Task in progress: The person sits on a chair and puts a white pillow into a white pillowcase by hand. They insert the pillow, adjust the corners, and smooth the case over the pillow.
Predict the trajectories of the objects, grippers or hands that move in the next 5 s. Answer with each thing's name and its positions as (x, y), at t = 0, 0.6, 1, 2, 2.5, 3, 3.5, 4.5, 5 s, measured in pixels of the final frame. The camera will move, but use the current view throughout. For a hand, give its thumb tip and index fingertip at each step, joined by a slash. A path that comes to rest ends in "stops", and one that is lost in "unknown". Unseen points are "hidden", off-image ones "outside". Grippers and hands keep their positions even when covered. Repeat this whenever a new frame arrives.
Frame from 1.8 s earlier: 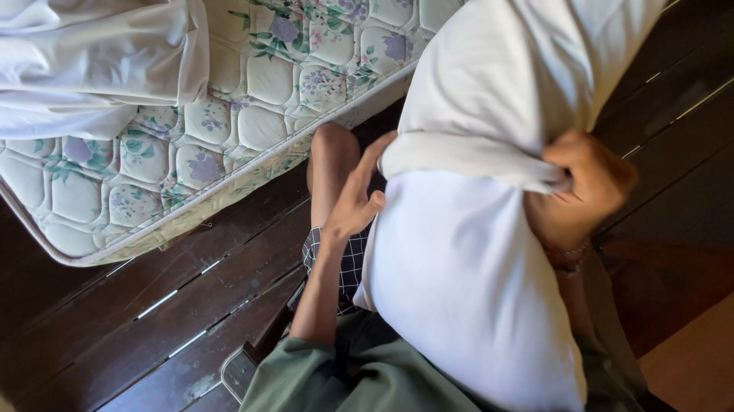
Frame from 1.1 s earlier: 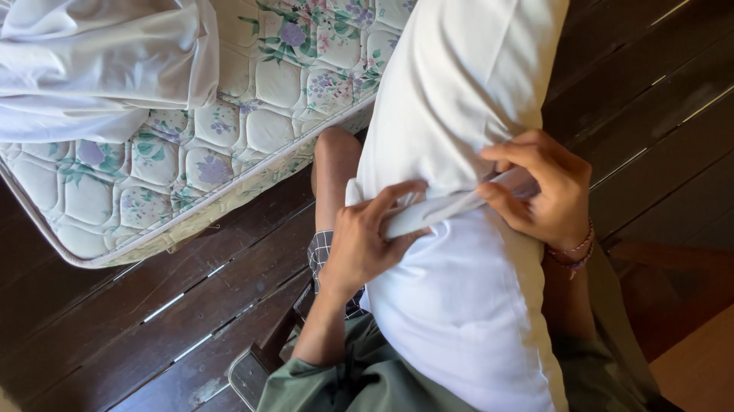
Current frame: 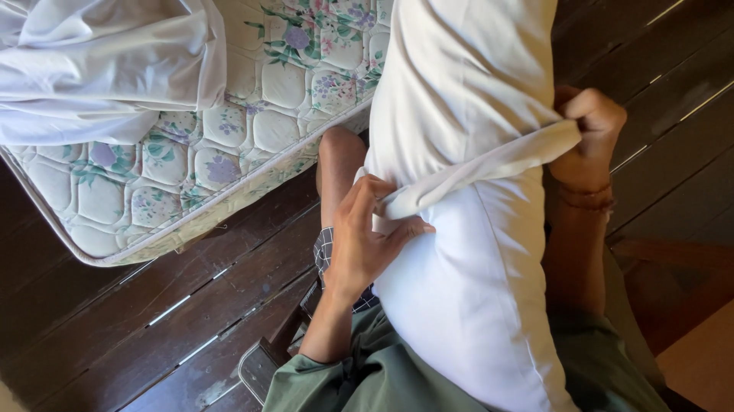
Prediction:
white pillow: (470, 286) (458, 227) (408, 212) (402, 215) (412, 233) (412, 238) (415, 248) (421, 258) (423, 269)
white pillowcase: (464, 86) (364, 41) (337, 53) (383, 65) (392, 79) (391, 88) (397, 98) (392, 110) (393, 116)
left hand: (433, 228)/(399, 192) (396, 198)/(374, 146) (328, 198)/(331, 174) (315, 158)/(309, 146) (305, 169)/(311, 158) (315, 175)/(329, 188) (343, 175)/(350, 149) (398, 202)/(378, 195) (388, 201)/(377, 215)
right hand: (533, 125)/(564, 129) (458, 6)/outside (373, 94)/(366, 84) (485, 137)/(481, 121) (496, 136)/(506, 155) (490, 131)/(481, 121) (479, 155)/(483, 160) (465, 202)/(475, 186) (464, 179)/(483, 184)

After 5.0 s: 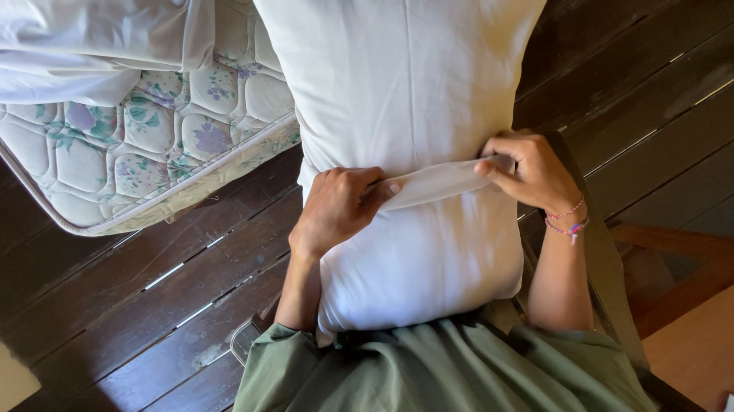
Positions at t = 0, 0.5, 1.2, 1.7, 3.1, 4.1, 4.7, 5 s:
white pillow: (424, 257) (421, 254) (417, 252) (537, 283) (415, 226) (376, 231) (384, 213) (410, 224)
white pillowcase: (401, 89) (403, 86) (409, 86) (540, 77) (463, 29) (431, 50) (402, 63) (419, 62)
left hand: (392, 185)/(378, 199) (391, 181)/(375, 196) (384, 179)/(373, 188) (384, 171)/(414, 167) (413, 128)/(406, 94) (334, 130)/(355, 83) (289, 132)/(305, 117) (300, 125)/(299, 122)
right hand: (474, 163)/(493, 169) (495, 169)/(511, 159) (479, 177)/(500, 165) (650, 145)/(662, 149) (495, 136)/(510, 118) (444, 156)/(452, 125) (486, 145)/(499, 141) (512, 104)/(530, 134)

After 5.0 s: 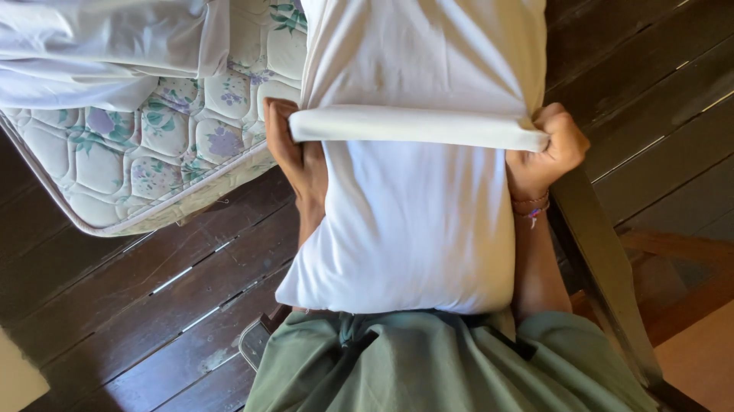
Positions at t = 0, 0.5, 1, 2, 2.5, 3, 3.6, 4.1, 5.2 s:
white pillow: (413, 223) (403, 203) (416, 198) (412, 208) (413, 211) (413, 205) (414, 225) (409, 222) (382, 242)
white pillowcase: (422, 66) (414, 56) (412, 56) (416, 67) (416, 74) (415, 70) (410, 95) (413, 95) (410, 73)
left hand: (307, 127)/(306, 124) (321, 152)/(313, 147) (322, 148)/(314, 144) (319, 146)/(318, 137) (317, 152)/(317, 141) (336, 137)/(336, 119) (325, 158)/(326, 152) (308, 158)/(313, 141) (381, 141)/(386, 119)
right hand: (513, 107)/(531, 136) (469, 113)/(489, 108) (522, 131)/(523, 113) (523, 134)/(536, 117) (522, 140)/(542, 135) (503, 149)/(509, 119) (502, 157)/(504, 154) (509, 150)/(510, 147) (459, 191)/(454, 145)

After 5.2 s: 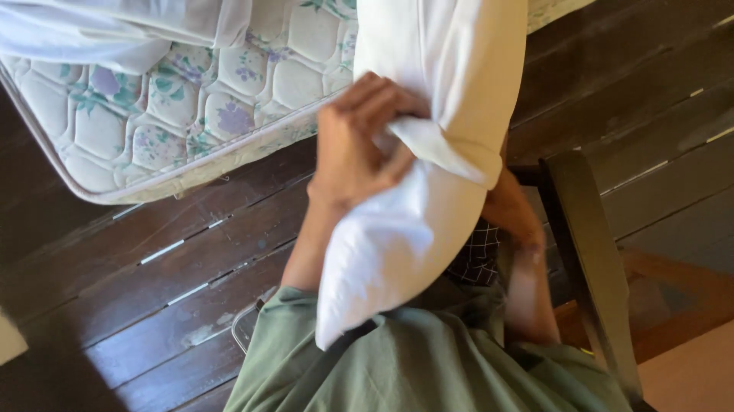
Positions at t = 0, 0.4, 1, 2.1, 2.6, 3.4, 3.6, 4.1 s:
white pillow: (396, 240) (437, 280) (424, 264) (438, 271) (453, 259) (454, 222) (435, 195) (434, 189)
white pillowcase: (447, 69) (483, 79) (468, 91) (487, 85) (502, 90) (417, 39) (422, 40) (423, 47)
left hand: (414, 138)/(424, 116) (474, 183)/(498, 162) (439, 163)/(434, 155) (430, 191)/(450, 176) (414, 166)/(422, 140) (471, 128)/(480, 141) (430, 115)/(430, 102) (354, 98)/(356, 107)
right hand: (476, 196)/(477, 148) (489, 207)/(514, 185) (489, 203)/(511, 185) (506, 203)/(496, 183) (539, 194)/(551, 175) (513, 138)/(527, 143) (516, 149)/(530, 146) (502, 135)/(510, 99)

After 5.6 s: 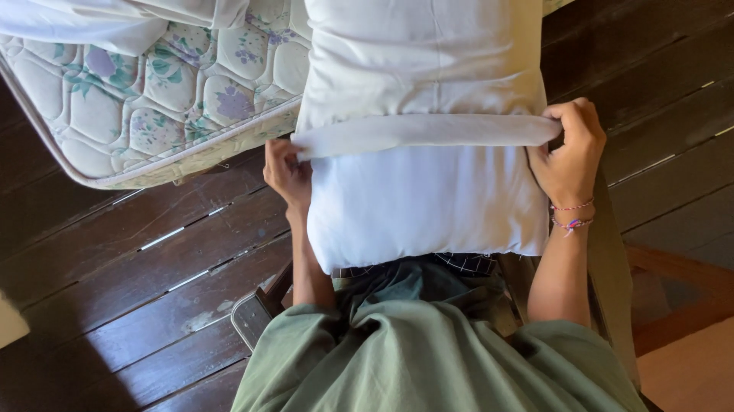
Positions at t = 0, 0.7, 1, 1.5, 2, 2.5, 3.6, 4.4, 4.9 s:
white pillow: (424, 200) (425, 221) (433, 217) (424, 179) (432, 182) (424, 195) (477, 204) (458, 241) (429, 185)
white pillowcase: (422, 69) (431, 92) (452, 84) (430, 51) (436, 35) (429, 69) (558, 71) (564, 22) (505, 12)
left hand: (303, 152)/(297, 148) (331, 149)/(319, 129) (318, 149)/(322, 137) (340, 137)/(332, 120) (365, 133)/(363, 120) (328, 147)/(329, 140) (398, 146)/(377, 114) (494, 182)/(485, 79) (414, 135)/(408, 60)
right hand: (536, 134)/(544, 119) (532, 157)/(526, 162) (552, 156)/(543, 155) (515, 132)/(530, 123) (530, 121)/(543, 127) (552, 126)/(551, 133) (662, 97)/(714, 134) (456, 144)/(482, 104) (482, 119)/(530, 71)

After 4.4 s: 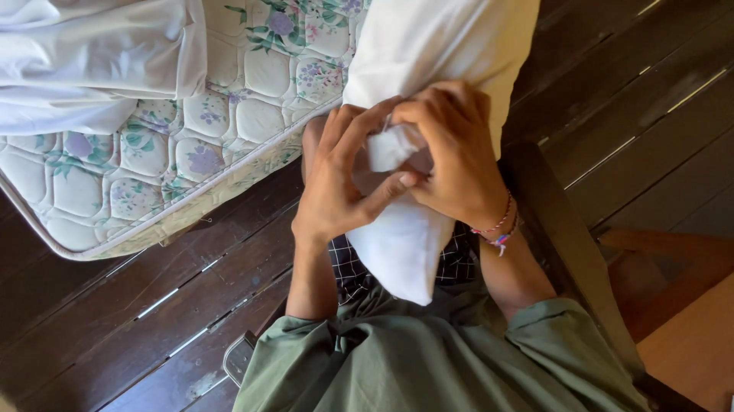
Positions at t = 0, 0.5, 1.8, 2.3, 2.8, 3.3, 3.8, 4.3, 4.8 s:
white pillow: (404, 243) (372, 199) (331, 173) (354, 186) (392, 183) (381, 156) (386, 148) stops
white pillowcase: (442, 48) (398, 47) (327, 63) (333, 81) (369, 74) (370, 62) (373, 58) (374, 62) (377, 63)
left hand: (421, 185)/(395, 102) (352, 158)/(327, 98) (238, 146)/(229, 132) (228, 148)/(221, 131) (249, 144)/(234, 151) (278, 143)/(278, 136) (281, 129)/(271, 104) (269, 125)/(272, 101) (270, 128)/(273, 100)
right hand: (388, 159)/(397, 122) (408, 135)/(432, 89) (430, 159)/(433, 149) (462, 137)/(463, 160) (517, 90)/(527, 87) (472, 99)/(474, 97) (479, 108)/(490, 102) (499, 113)/(505, 120) (498, 108)/(506, 113)

